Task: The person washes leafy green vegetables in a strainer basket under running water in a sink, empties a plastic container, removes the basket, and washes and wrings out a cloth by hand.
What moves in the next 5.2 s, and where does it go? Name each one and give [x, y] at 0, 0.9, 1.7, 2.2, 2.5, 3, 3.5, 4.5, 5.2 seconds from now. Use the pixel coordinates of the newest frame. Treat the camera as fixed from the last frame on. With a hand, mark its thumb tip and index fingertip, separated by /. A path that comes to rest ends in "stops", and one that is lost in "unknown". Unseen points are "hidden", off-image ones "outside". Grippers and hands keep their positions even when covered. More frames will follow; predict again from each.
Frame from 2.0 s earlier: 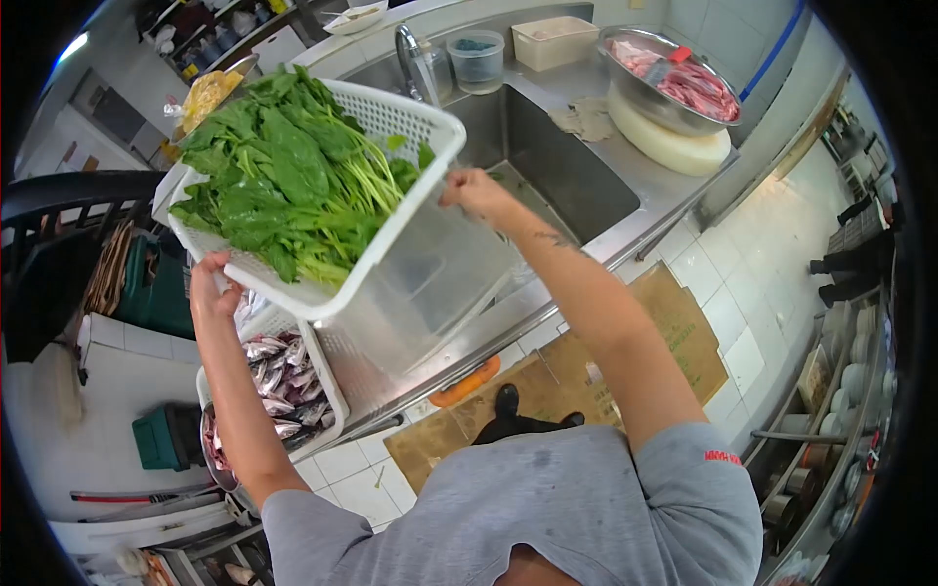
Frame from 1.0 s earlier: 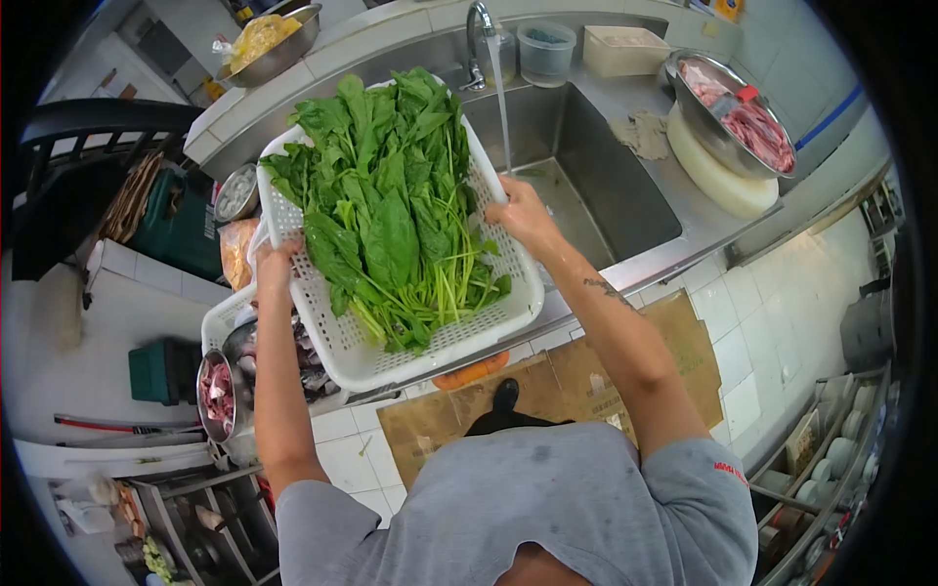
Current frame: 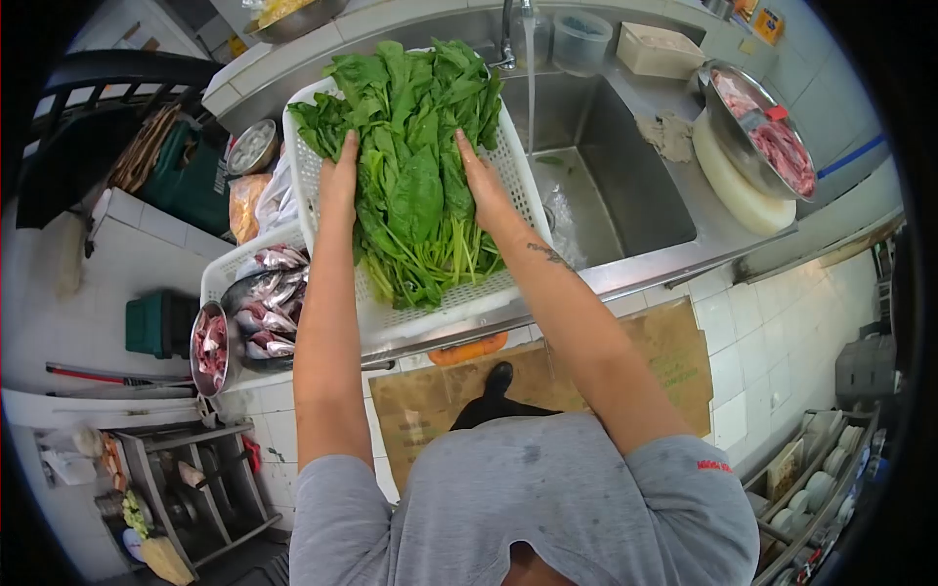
white plastic strainer basket: [418, 198] [418, 198] [418, 198] [424, 208] [427, 202] [433, 206] [429, 142] [743, 86] [741, 85]
bunch of leafy greens: [410, 176] [400, 171] [412, 175] [409, 177] [413, 170] [408, 167] [399, 90] [750, 78] [747, 75]
clear rectangular plastic bin: [465, 292] [465, 292] [465, 292] [465, 292] [465, 292] [465, 292] [465, 292] [477, 218] [667, 73]
left hand: [354, 136]/[344, 159] [315, 164]/[307, 157] [334, 150]/[302, 164] [326, 241]/[313, 220] [330, 240]/[316, 218] [331, 223]/[324, 211] [290, 151]/[289, 141] [361, 221]/[338, 216] [482, 35]/[490, 12]
right hand: [458, 136]/[479, 158] [469, 180]/[483, 178] [495, 192]/[499, 165] [531, 221]/[513, 220] [527, 219]/[517, 210] [532, 189]/[509, 181] [531, 142]/[520, 113] [789, 135]/[790, 119] [786, 127]/[788, 113]

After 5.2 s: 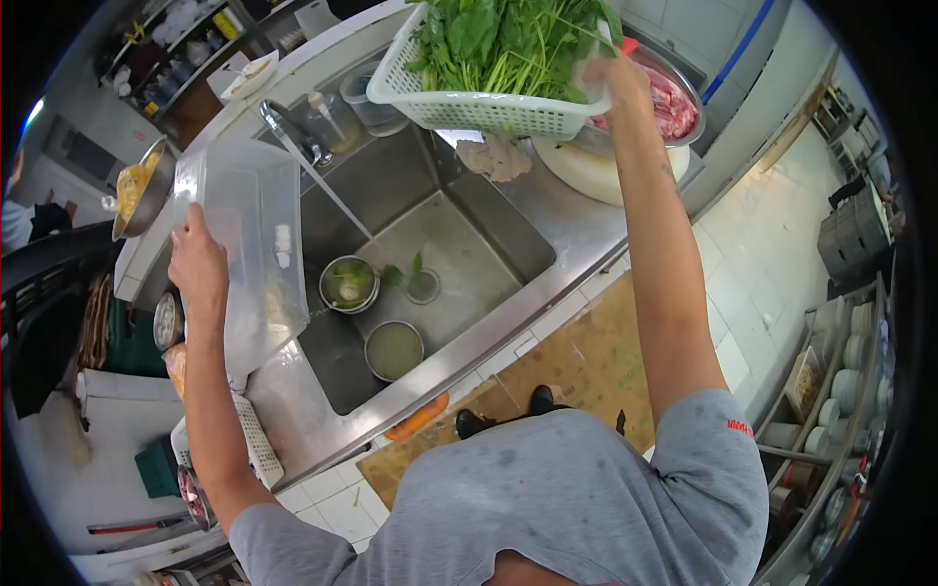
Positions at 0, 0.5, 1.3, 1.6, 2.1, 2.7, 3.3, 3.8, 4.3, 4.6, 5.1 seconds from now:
white plastic strainer basket: [498, 62] [495, 72] [508, 97] [510, 94] [511, 95] [502, 145] [262, 403] [278, 413] [284, 421] [294, 410] [294, 411]
bunch of leafy greens: [506, 41] [504, 46] [516, 66] [512, 55] [514, 59] [493, 105] [235, 371] [255, 389] [260, 394] stops
clear rectangular plastic bin: [246, 252] [224, 308] [298, 363] [313, 391] [319, 406] [287, 413] hidden hidden hidden hidden hidden
left hand: [199, 240]/[193, 217] [161, 324]/[150, 310] [241, 379]/[229, 377] [260, 412]/[248, 412] [269, 318]/[268, 326] [353, 186]/[373, 164] [221, 476]/[225, 458] [266, 482]/[264, 471] [273, 484]/[269, 472] [280, 489]/[277, 477] [280, 490]/[278, 478]
right hand: [590, 71]/[592, 48] [596, 82]/[595, 52] [621, 104]/[611, 79] [627, 108]/[611, 80] [632, 111]/[613, 81] [649, 168]/[630, 116] [351, 364]/[315, 298] [349, 384]/[324, 341] [356, 394]/[337, 367] [323, 358]/[322, 325] [299, 349]/[288, 343]

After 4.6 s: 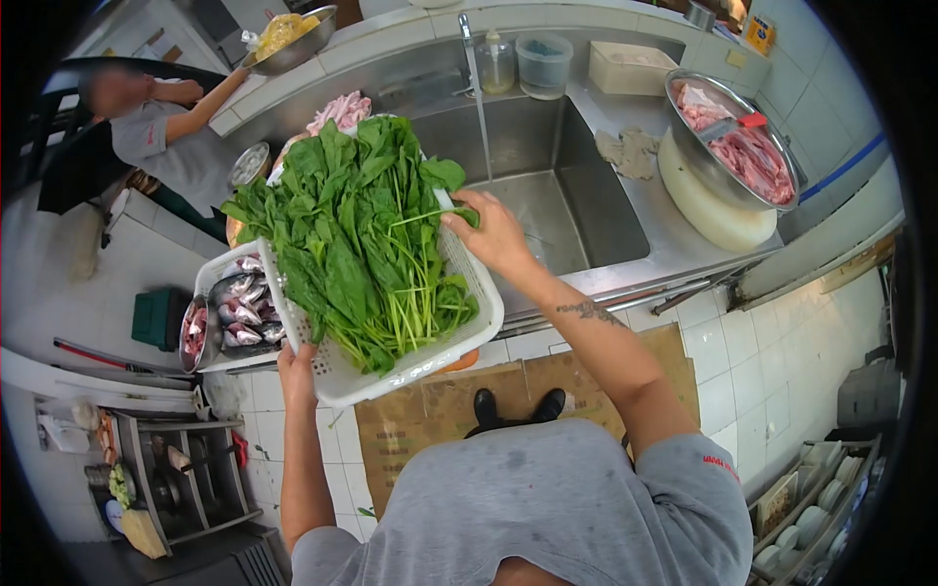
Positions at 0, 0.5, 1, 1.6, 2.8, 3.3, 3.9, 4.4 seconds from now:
white plastic strainer basket: [374, 271] [375, 271] [381, 267] [384, 250] [535, 250] [610, 242] [623, 244] [617, 240]
bunch of leafy greens: [359, 239] [353, 239] [358, 241] [366, 217] [538, 212] [601, 216] [619, 217] [615, 213]
left hand: [311, 346]/[312, 334] [312, 346]/[314, 335] [315, 347]/[315, 332] [308, 336]/[309, 327] [448, 315]/[453, 306] [511, 287]/[514, 274] [521, 278]/[525, 267] [526, 278]/[529, 261]
right hand: [450, 221]/[459, 197] [431, 204]/[421, 196] [423, 143]/[433, 115] [470, 230]/[462, 227] [610, 180]/[624, 159] [697, 232]/[700, 231] [690, 287]/[683, 274] [687, 295]/[676, 280]

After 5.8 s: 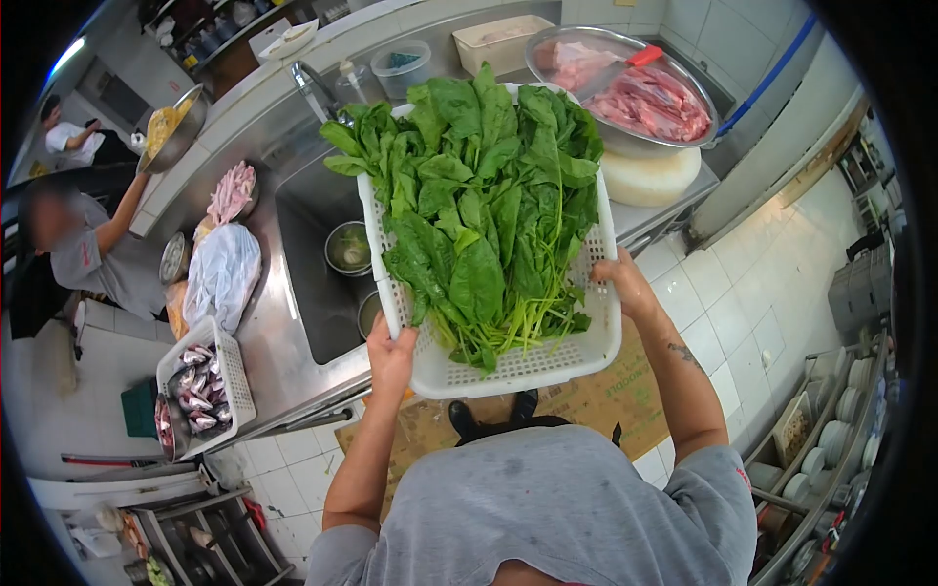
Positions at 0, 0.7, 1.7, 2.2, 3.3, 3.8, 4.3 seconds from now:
white plastic strainer basket: [492, 249] [496, 244] [467, 181] [421, 25] outside [363, 2] [343, 8]
bunch of leafy greens: [478, 214] [481, 209] [451, 142] [414, 6] outside outside [321, 3]
clear rectangular plastic bin: hidden hidden hidden [400, 80] [391, 13] [366, 16] [357, 16]
small white dish of food: [289, 41] [289, 41] [289, 41] [289, 41] [307, 29] [293, 39] [275, 53]
left hand: [411, 330]/[410, 305] [418, 328]/[418, 308] [375, 262]/[375, 241] [318, 60]/[326, 49] [300, 32]/[292, 27] [283, 54]/[287, 46] [260, 69]/[268, 61]
right hand: [598, 268]/[584, 256] [602, 264]/[589, 254] [577, 194]/[566, 182] [511, 17]/[507, 20] outside outside outside

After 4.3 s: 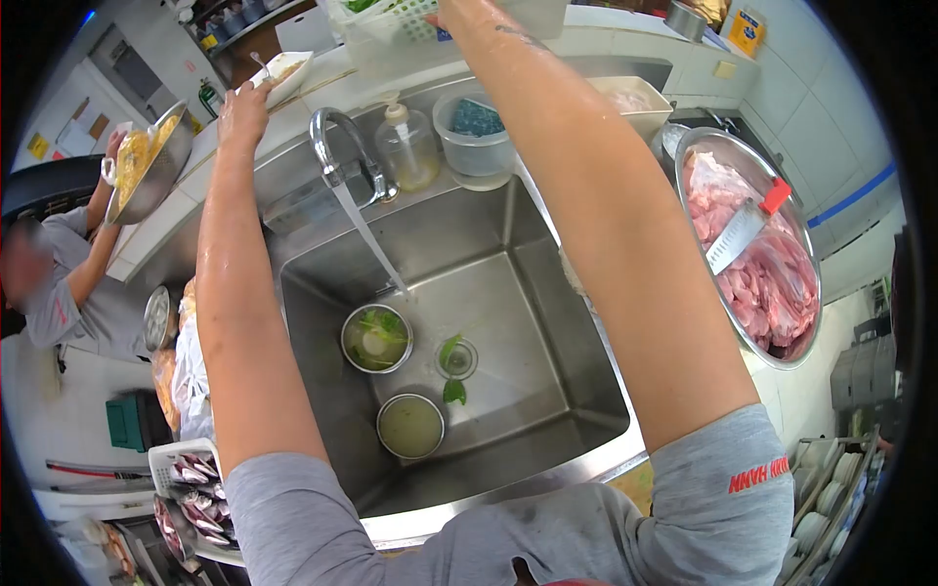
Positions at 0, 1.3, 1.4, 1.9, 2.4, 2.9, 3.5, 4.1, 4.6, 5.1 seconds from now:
beige cloth: [572, 275] [572, 275] [572, 275] [606, 256] [420, 295] [432, 305] [448, 273] [402, 270] [429, 276] [409, 287]
round clear tub with sponges: [476, 136] [476, 136] [476, 136] [476, 136] [476, 136] [476, 136] [447, 206] [490, 132] [509, 137] [509, 137]
left hand: [256, 101]/[269, 86] [404, 216]/[406, 234] [455, 258]/[456, 267] [389, 213]/[395, 233] [417, 265]/[413, 270] [431, 285]/[419, 274] [410, 242]/[416, 236] [395, 226]/[393, 214] [412, 253]/[419, 245] [398, 227]/[384, 223]
right hand: outside [407, 235]/[405, 238] [380, 275]/[380, 274] [572, 254]/[593, 241] [429, 275]/[428, 257] [465, 171]/[472, 168] [467, 242]/[497, 192] [485, 158]/[524, 156] [413, 235]/[399, 243] [408, 232]/[399, 244]

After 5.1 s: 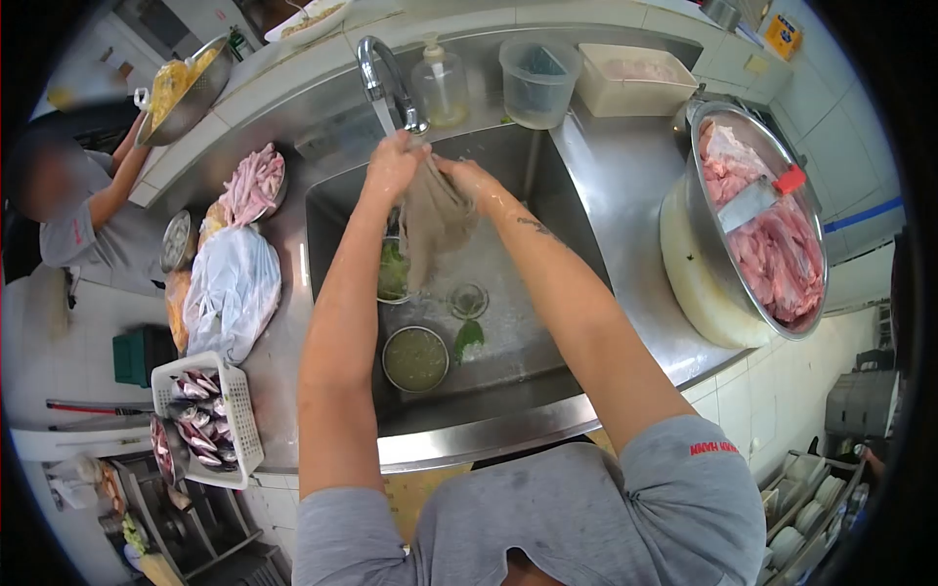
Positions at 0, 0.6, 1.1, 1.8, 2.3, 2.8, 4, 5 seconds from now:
beige cloth: [431, 212] [417, 195] [411, 195] [422, 210] [416, 198] [409, 216] [419, 201] [418, 200]
left hand: [427, 149]/[413, 147] [386, 141]/[383, 149] [406, 142]/[398, 145] [431, 141]/[422, 136] [412, 132]/[397, 134] [404, 142]/[414, 135] [410, 169]/[414, 158] [412, 124]/[416, 129]
right hand: [436, 155]/[426, 167] [415, 174]/[421, 165] [400, 162]/[385, 164] [391, 185]/[391, 176] [423, 201]/[423, 194] [406, 184]/[399, 179] [422, 168]/[408, 157] [396, 167]/[387, 157]

